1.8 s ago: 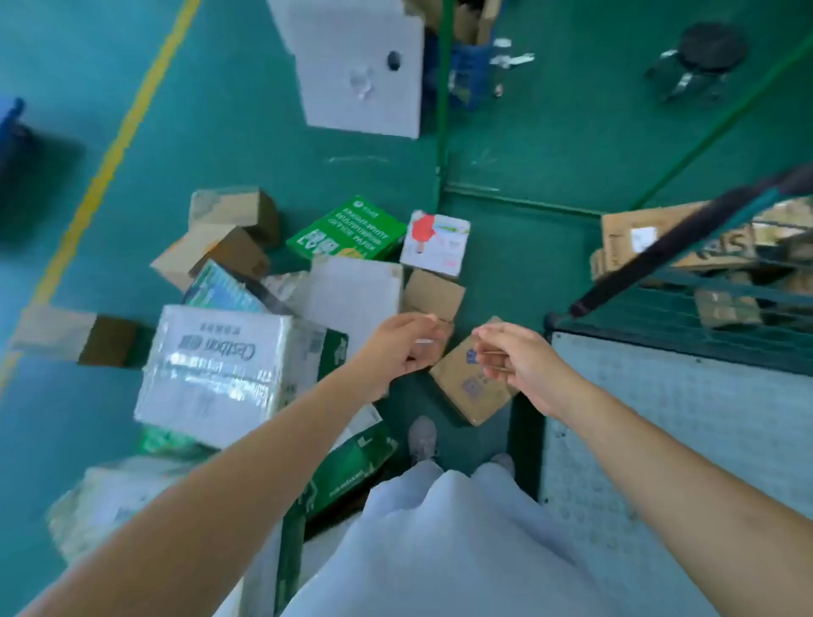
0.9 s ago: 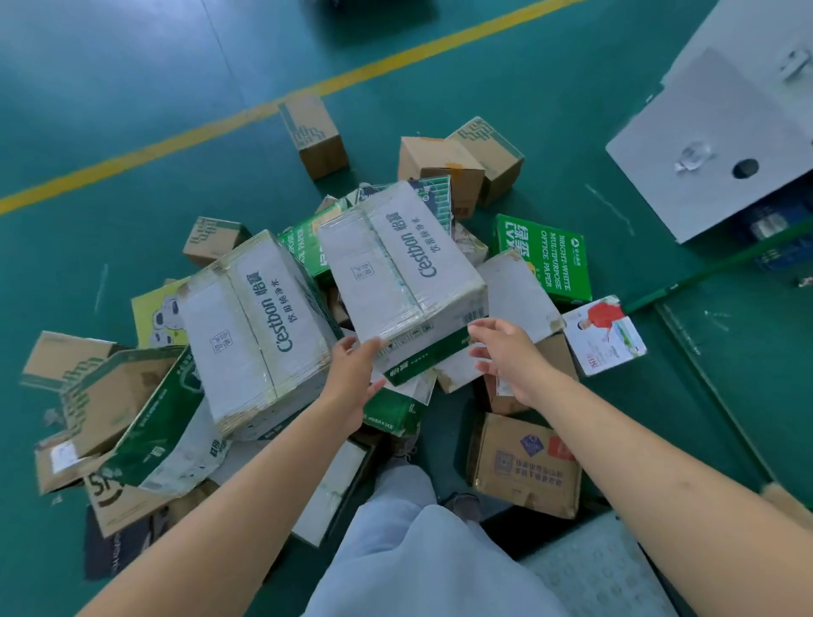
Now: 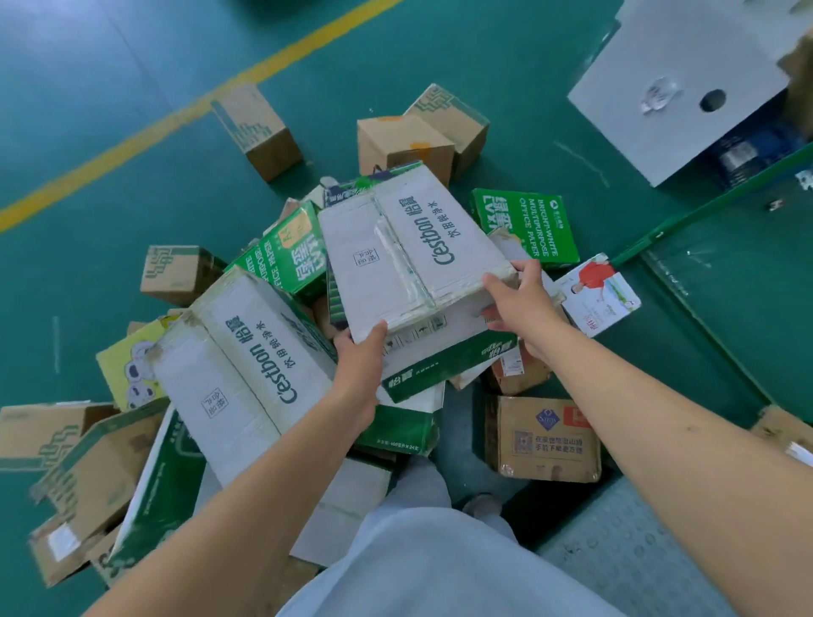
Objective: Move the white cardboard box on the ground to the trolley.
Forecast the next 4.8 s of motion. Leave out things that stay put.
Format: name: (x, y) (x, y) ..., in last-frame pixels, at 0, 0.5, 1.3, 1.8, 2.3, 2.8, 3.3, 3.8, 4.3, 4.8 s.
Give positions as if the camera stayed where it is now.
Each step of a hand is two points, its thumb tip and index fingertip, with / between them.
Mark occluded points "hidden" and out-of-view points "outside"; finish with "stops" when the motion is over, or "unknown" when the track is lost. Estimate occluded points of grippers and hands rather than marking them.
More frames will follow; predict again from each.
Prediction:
white and green Cestbon box: (419, 274) (617, 405) outside outside outside outside outside outside stops
left hand: (380, 324)/(355, 332) (596, 380)/(541, 354) outside outside outside outside outside outside outside outside
right hand: (489, 274)/(507, 268) (710, 464)/(693, 456) outside outside outside outside outside outside outside outside

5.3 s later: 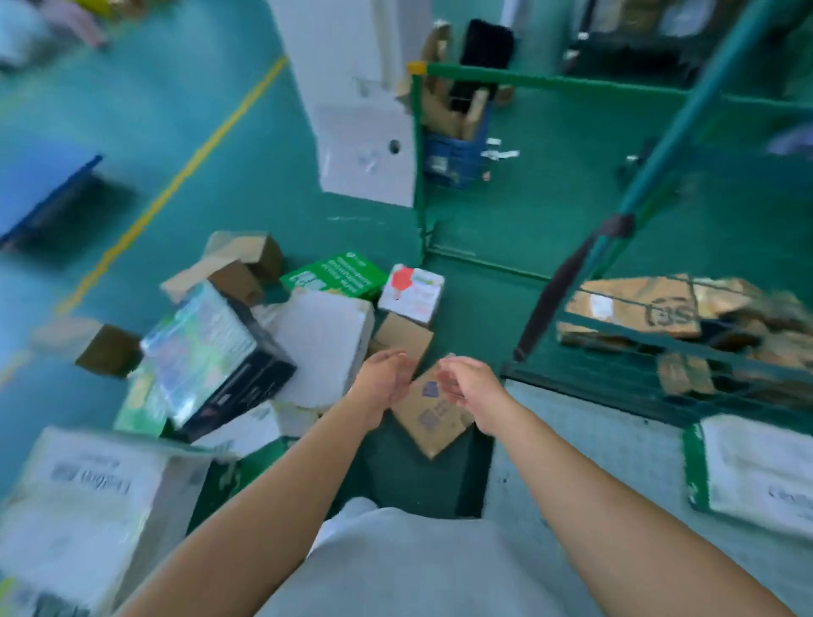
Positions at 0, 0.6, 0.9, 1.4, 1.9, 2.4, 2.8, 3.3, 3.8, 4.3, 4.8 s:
white and green Cestbon box: (95, 522) (95, 522) (95, 522) (90, 514) (82, 510) (101, 428) (274, 348) (518, 455) (655, 518) (707, 512) (738, 548)
left hand: (405, 362)/(411, 358) (136, 468)/(142, 459) (83, 545)/(95, 534) (86, 603)/outside (53, 595)/outside (1, 502)/outside (193, 360)/(184, 371) (509, 395)/(483, 388) (711, 458)/(661, 423) (771, 451)/(726, 433) (757, 484)/(731, 482)
right hand: (439, 367)/(436, 371) (172, 434)/(171, 441) (129, 479)/(127, 487) (152, 486)/(159, 460) (112, 483)/(139, 462) (140, 405)/(163, 396) (320, 348)/(331, 360) (615, 466)/(596, 488) (763, 616)/(740, 612) (812, 614)/(780, 613) outside/(742, 614)

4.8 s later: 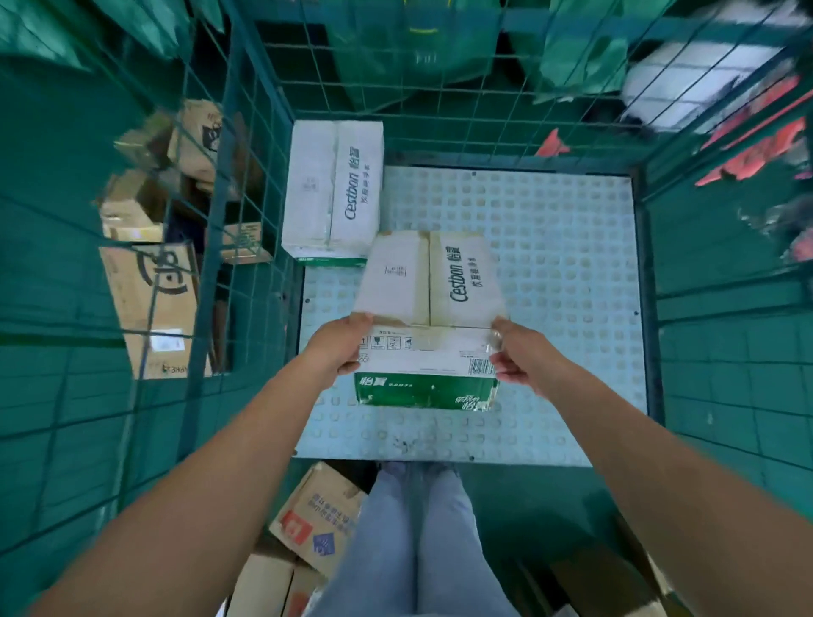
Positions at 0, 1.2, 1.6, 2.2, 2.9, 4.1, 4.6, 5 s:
white and green Cestbon box: (428, 315) (426, 187) (424, 198) stops
left hand: (365, 315)/(369, 334) (390, 241)/(382, 234) (390, 260)/(388, 251) (413, 292)/(415, 279) outside outside outside outside
right hand: (497, 322)/(490, 339) (441, 248)/(465, 240) (433, 261)/(449, 248) (464, 301)/(469, 291) outside outside outside outside

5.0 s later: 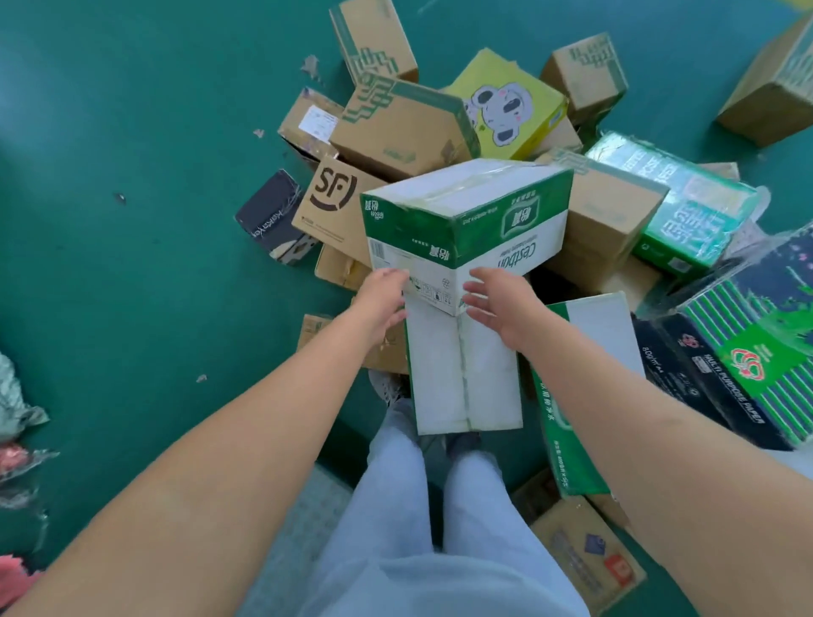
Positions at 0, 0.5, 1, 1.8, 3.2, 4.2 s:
white and green Cestbon box: (465, 229) (460, 228) (445, 242) (371, 377) outside outside
left hand: (403, 275)/(400, 273) (381, 194)/(359, 195) (370, 219)/(353, 225) (242, 492)/(267, 490) outside outside
right hand: (474, 272)/(469, 278) (454, 206)/(457, 238) (469, 246)/(474, 264) (360, 359)/(402, 375) outside outside

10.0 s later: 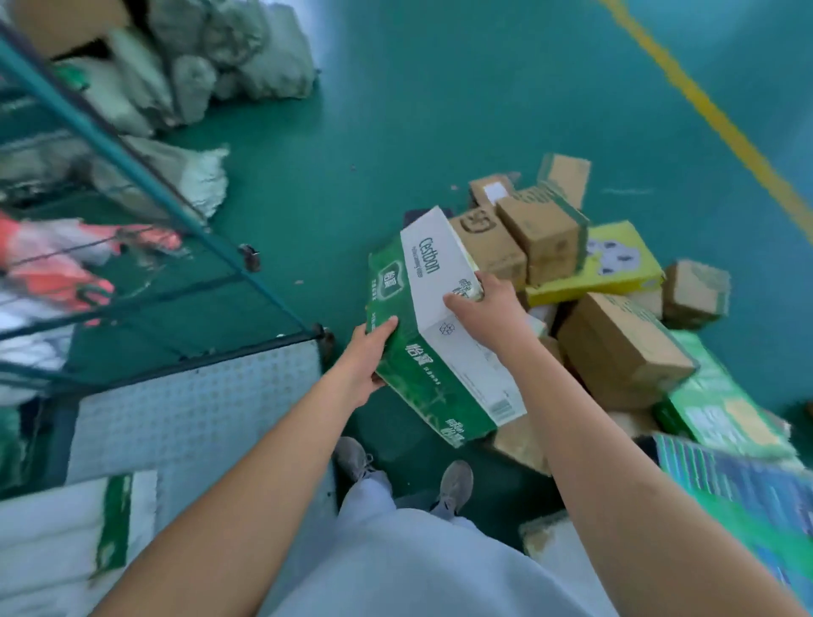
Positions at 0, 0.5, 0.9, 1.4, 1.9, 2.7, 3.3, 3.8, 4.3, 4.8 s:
white and green Cestbon box: (438, 328) (236, 404) (114, 446) outside outside outside (34, 430) (57, 430) (38, 438) (41, 444)
left hand: (398, 321)/(392, 327) (194, 412)/(210, 421) (78, 472)/(100, 478) outside outside outside (76, 416)/(83, 436) (106, 451)/(124, 458) (99, 456)/(106, 455) (102, 458)/(109, 468)
right hand: (448, 296)/(473, 275) (203, 370)/(234, 352) (79, 423)/(107, 401) outside outside (45, 387)/(76, 370) (91, 395)/(112, 390) (107, 401)/(128, 396) (99, 403)/(106, 385) (105, 413)/(109, 392)

